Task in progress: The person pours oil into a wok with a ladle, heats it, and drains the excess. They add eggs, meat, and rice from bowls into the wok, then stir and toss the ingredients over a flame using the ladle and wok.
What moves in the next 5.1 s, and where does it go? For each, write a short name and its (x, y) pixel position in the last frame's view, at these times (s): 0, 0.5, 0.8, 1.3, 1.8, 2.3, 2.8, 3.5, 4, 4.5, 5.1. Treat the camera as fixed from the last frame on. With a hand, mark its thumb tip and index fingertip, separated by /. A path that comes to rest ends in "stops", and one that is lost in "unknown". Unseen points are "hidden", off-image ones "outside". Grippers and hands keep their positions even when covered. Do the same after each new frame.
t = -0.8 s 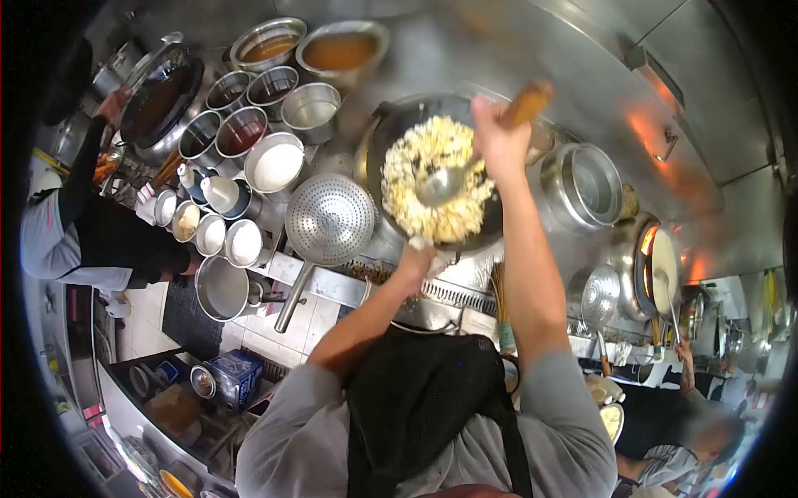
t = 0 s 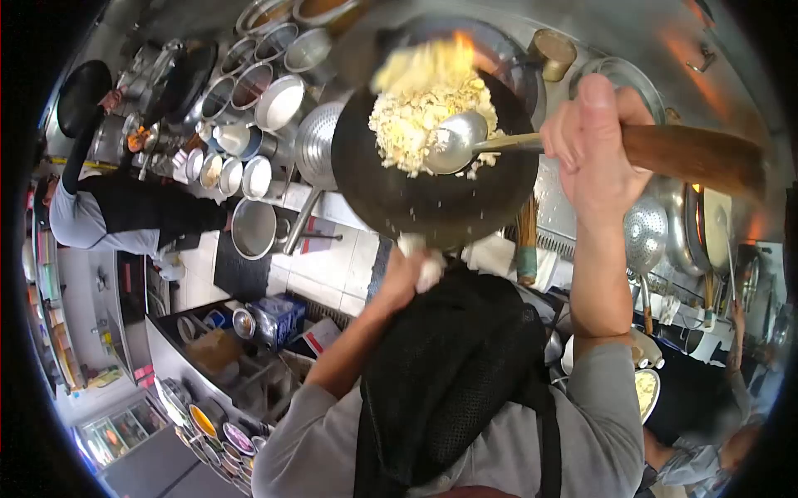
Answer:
black wok: (434, 156) (439, 101) (434, 85) (434, 77) (433, 79) (435, 80) (435, 83) (432, 80) (435, 81) (434, 79) (424, 91)
metal ladle with wooden handle: (530, 142) (537, 30) (451, 59) (453, 62) (451, 18) outside (382, 24) (430, 54) (504, 40) outside (428, 45)
left hand: (426, 240)/(430, 228) (430, 183)/(429, 175) (431, 159)/(431, 153) (428, 157)/(429, 154) (425, 155)/(427, 150) (421, 155)/(423, 155) (422, 157)/(425, 158) (421, 160)/(423, 158) (421, 161)/(425, 155) (421, 156)/(424, 157) (415, 156)/(418, 154)
right hand: (575, 85)/(579, 131) outside/(605, 3) (439, 25)/(455, 50) (489, 37)/(493, 57) outside outside outside/(389, 3) (460, 24)/(466, 46) outside/(551, 4) outside outside/(438, 6)

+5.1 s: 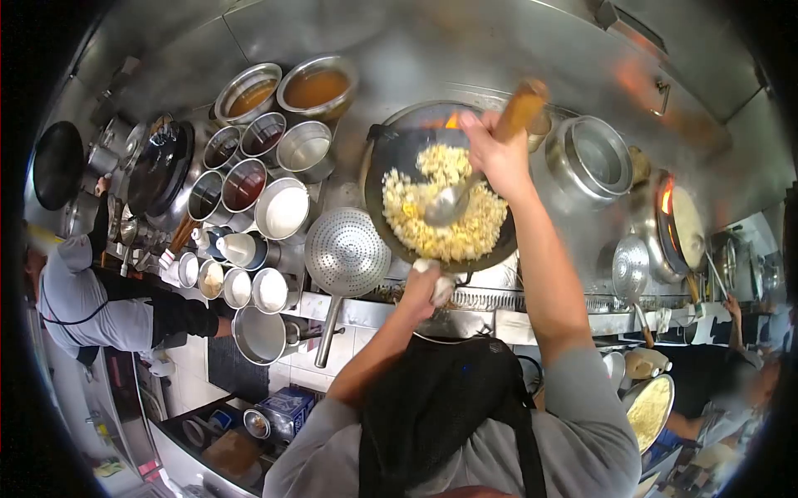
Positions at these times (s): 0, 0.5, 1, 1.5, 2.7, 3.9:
black wok: (443, 197) (458, 230) (460, 243) (448, 188) (440, 180) (443, 179)
metal ladle with wooden handle: (478, 172) (536, 251) (567, 237) (493, 212) (462, 132) (520, 176)
left hand: (444, 262)/(445, 258) (459, 299)/(463, 301) (463, 323)/(461, 313) (452, 261)/(453, 256) stops
right hand: (473, 107)/(483, 130) (544, 209)/(552, 231) (586, 187)/(584, 212) (487, 175)/(498, 194) (480, 81)/(491, 104) (550, 134)/(555, 159)

